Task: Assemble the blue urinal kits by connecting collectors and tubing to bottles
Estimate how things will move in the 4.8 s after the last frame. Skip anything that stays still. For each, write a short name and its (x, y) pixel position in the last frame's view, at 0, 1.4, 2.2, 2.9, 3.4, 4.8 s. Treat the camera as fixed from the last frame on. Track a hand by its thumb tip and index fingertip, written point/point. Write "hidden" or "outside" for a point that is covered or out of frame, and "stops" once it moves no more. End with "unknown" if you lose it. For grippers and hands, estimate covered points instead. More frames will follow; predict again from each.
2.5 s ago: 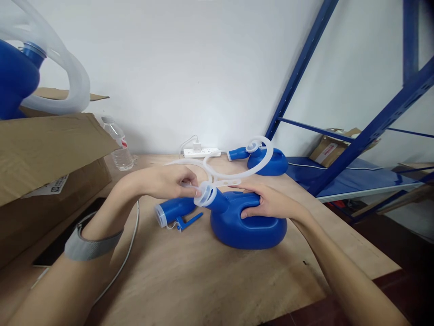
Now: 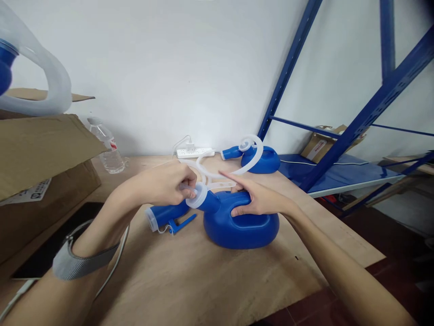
white corrugated tube with cap: (180, 161) (163, 162) (164, 169) (166, 171) (164, 171) (159, 170)
left hand: (186, 195)/(182, 196) (192, 191)/(200, 187) (214, 195)/(214, 202) (215, 198)/(212, 203) (215, 198)/(211, 202) (215, 204)/(224, 207)
right hand: (230, 216)/(217, 177) (217, 200)/(223, 197) (220, 200)/(219, 199) (222, 200)/(220, 198) (220, 199)/(216, 194) (222, 198)/(226, 202)

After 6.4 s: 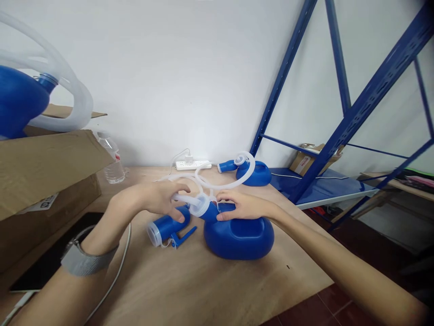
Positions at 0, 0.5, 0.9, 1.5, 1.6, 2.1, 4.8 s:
blue urinal bottle: (238, 234) (258, 234) (263, 231) (265, 219) (264, 219) (276, 212) (277, 195)
blue urinal bottle: (256, 174) (256, 174) (256, 174) (256, 174) (256, 174) (256, 174) (219, 204)
blue collector with handle: (170, 225) (170, 225) (171, 226) (164, 216) (163, 214) (171, 222) hidden
white corrugated tube with cap: (172, 181) (178, 186) (181, 181) (181, 181) (181, 181) (190, 182) (229, 174)
white corrugated tube with cap: (229, 186) (229, 186) (229, 186) (229, 186) (229, 186) (229, 186) outside
left hand: (185, 220)/(190, 193) (172, 213)/(172, 188) (180, 241)/(189, 204) unknown
right hand: (217, 219)/(215, 209) (238, 211)/(232, 206) (241, 205)/(240, 205) (250, 186)/(253, 193) (251, 186)/(257, 190) (270, 184)/(272, 188) (183, 182)/(198, 174)

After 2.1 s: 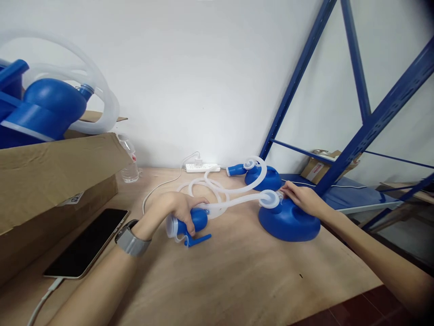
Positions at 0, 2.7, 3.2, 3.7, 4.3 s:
blue urinal bottle: (289, 219) (290, 202) stops
blue urinal bottle: (264, 178) (233, 207) (224, 232) (232, 218) (243, 218)
blue collector with handle: (190, 222) hidden (241, 194) stops
blue collector with handle: (236, 170) (236, 170) (165, 212) (168, 228) (174, 252)
white corrugated tube with cap: (203, 185) (243, 176) stops
white corrugated tube with cap: (239, 190) outside outside outside outside
right hand: (281, 189)/(284, 194) (197, 184)/(211, 177) (192, 227)/(196, 209) (195, 211)/(198, 174) (175, 246)/(168, 224)

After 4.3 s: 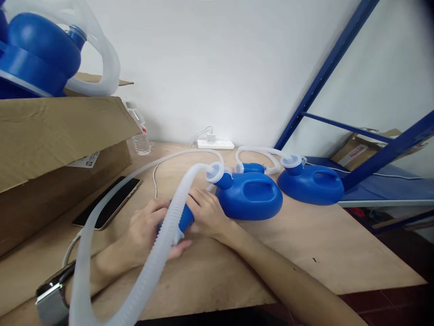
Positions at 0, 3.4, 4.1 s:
blue collector with handle: (182, 220) (191, 196) (166, 188)
left hand: (186, 235)/(176, 207) (178, 213)/(179, 183) (155, 187)/(150, 175)
right hand: (182, 214)/(175, 195) (185, 206)/(186, 185) (193, 193)/(187, 185)

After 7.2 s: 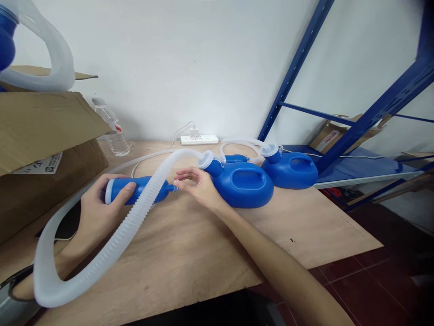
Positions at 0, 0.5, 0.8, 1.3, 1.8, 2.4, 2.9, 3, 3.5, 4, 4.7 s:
blue collector with handle: (137, 191) (139, 192) (142, 193) (145, 198) (147, 197) (139, 190) (144, 208) (149, 205) (144, 214) (143, 219) (144, 207)
white corrugated tube with cap: (50, 294) (50, 294) (50, 294) (50, 294) (50, 294) (61, 289) (40, 264) (34, 267) (53, 251) (34, 268) (32, 264)
left hand: (130, 189)/(126, 185) (135, 191)/(127, 183) (139, 193)/(128, 182) (145, 206)/(134, 188) (147, 206)/(134, 188) (133, 187)/(126, 184) (165, 196)/(161, 190) (169, 195)/(167, 192) (176, 190)/(169, 199) (177, 192)/(169, 203) (168, 204)/(171, 190)
right hand: (172, 183)/(175, 175) (175, 179)/(174, 178) (177, 177)/(176, 180) (180, 179)/(176, 174) (177, 182)/(175, 183) (175, 188)/(175, 178) (174, 199)/(168, 181) (174, 200)/(166, 181) (172, 202)/(173, 183) (169, 207)/(176, 195) (176, 197)/(174, 186)

